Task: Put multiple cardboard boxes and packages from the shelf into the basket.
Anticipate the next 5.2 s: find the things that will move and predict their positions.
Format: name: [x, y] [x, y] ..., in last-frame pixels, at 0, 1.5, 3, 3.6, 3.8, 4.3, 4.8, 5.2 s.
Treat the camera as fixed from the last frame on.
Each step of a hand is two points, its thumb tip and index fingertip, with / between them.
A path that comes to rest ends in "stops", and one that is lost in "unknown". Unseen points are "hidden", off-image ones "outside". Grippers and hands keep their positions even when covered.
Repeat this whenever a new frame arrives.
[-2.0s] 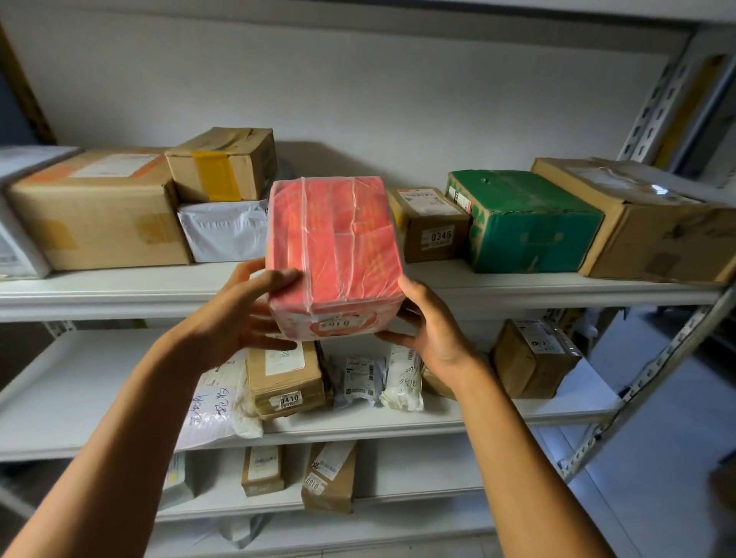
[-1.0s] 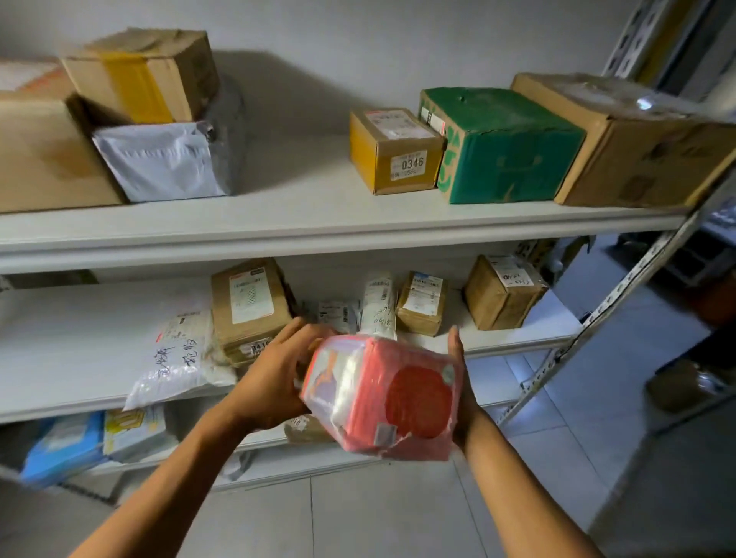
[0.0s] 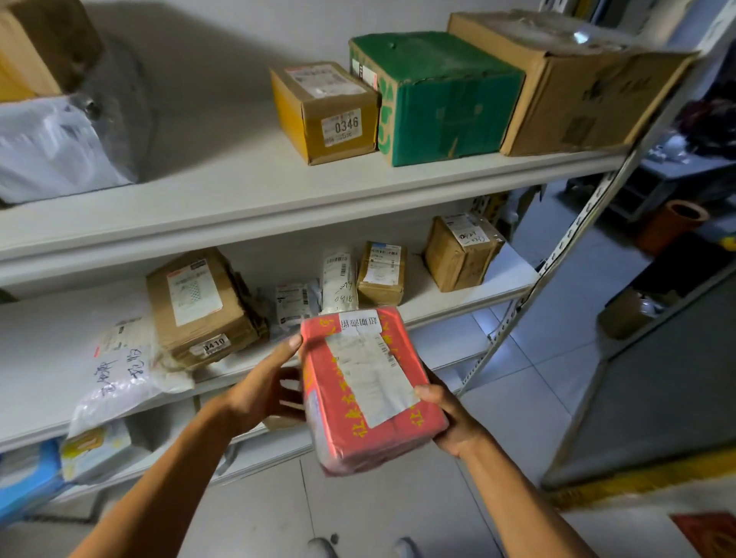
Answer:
pink plastic-wrapped box: [368, 388] [420, 429] outside hidden hidden hidden hidden hidden
left hand: [298, 337]/[327, 364] [350, 366]/[353, 390] outside outside unknown
right hand: [400, 392]/[387, 360] [458, 422]/[438, 400] outside unknown

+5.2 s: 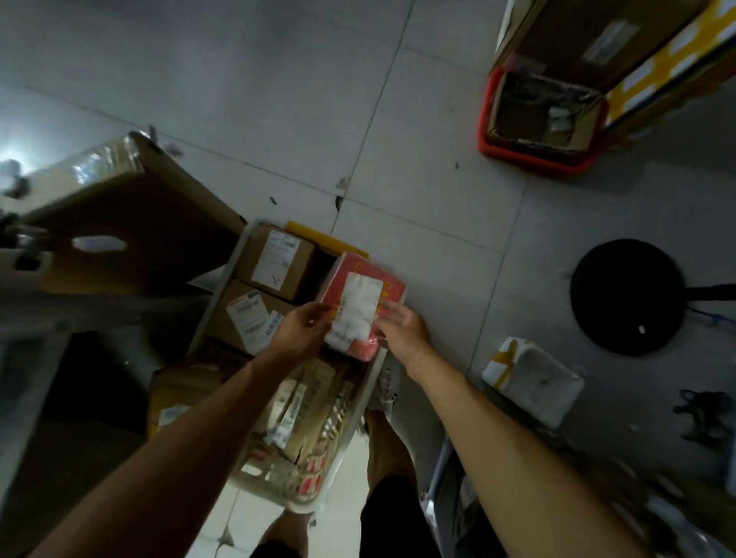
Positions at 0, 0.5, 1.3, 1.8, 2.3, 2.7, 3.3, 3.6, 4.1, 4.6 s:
left hand: [331, 319]/[333, 308] [286, 529]/[293, 535] outside unknown
right hand: [373, 321]/[377, 305] [345, 539]/[354, 519] outside unknown

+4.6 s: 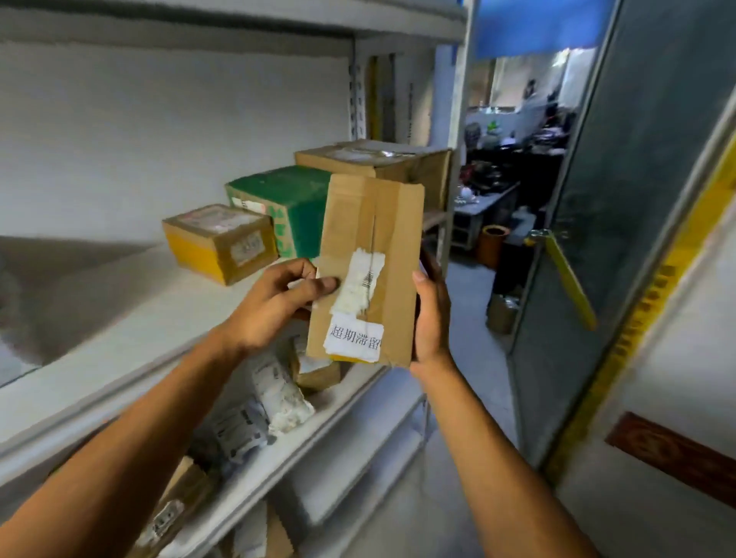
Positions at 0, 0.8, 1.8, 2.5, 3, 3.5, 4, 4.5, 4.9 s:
small cardboard box with yellow tape: [366, 270] outside outside outside outside outside outside outside outside
left hand: [331, 283]/[314, 291] outside outside outside outside outside outside outside outside
right hand: [409, 268]/[407, 247] outside outside outside outside outside outside outside outside

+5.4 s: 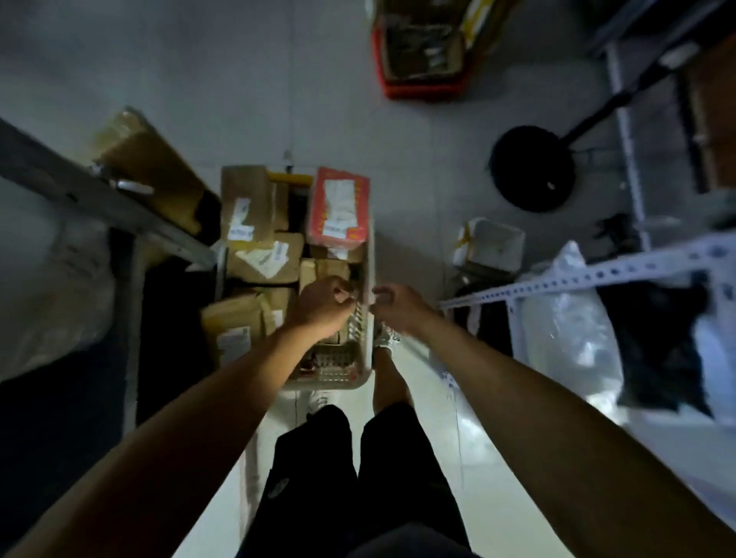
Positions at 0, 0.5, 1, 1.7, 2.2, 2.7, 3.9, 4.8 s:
left hand: [353, 301]/[352, 299] outside/[569, 545] outside unknown
right hand: [367, 308]/[371, 296] outside outside unknown

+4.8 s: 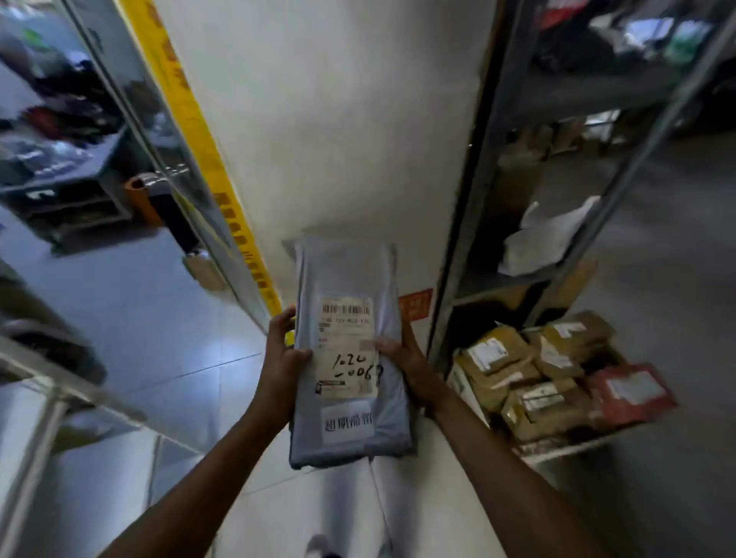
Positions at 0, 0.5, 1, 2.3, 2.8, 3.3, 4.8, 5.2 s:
gray plastic mailer package: [348, 351] [485, 333] [554, 363] [546, 381] [544, 394] [547, 392] [521, 348] [520, 347]
worn taped cardboard box with white label: [495, 357] [495, 357] [495, 357] [487, 364] [482, 367] [552, 342] [570, 347] [570, 347]
left hand: [316, 353]/[305, 311] [473, 308]/[479, 296] [543, 344]/[546, 345] [516, 368]/[520, 334] [523, 363]/[518, 333] [592, 339]/[588, 314] [499, 352]/[507, 342] [523, 375]/[526, 377]
right hand: [367, 342]/[378, 313] [503, 336]/[524, 335] [580, 361]/[592, 379] [548, 388]/[564, 408] [547, 408]/[566, 421] [548, 404]/[565, 423] [516, 368]/[524, 375] [539, 406]/[542, 411]

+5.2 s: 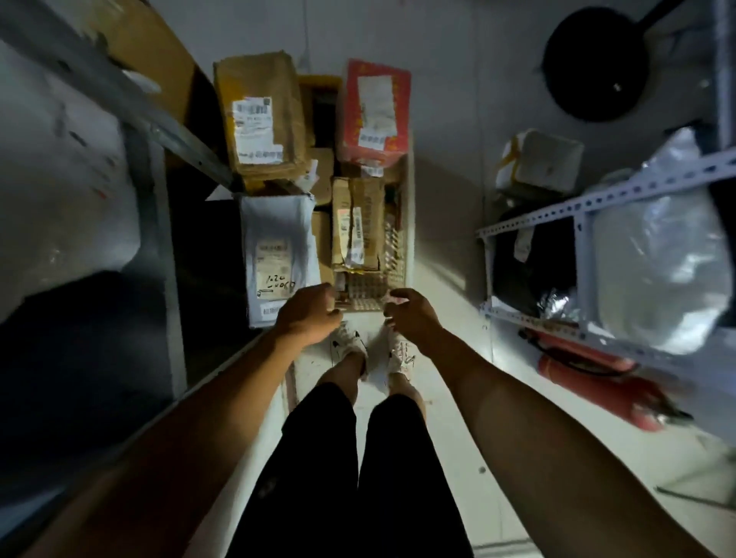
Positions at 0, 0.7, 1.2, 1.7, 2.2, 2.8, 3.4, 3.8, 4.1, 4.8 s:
left hand: [338, 310]/[337, 295] outside outside unknown
right hand: [386, 309]/[388, 298] outside outside unknown

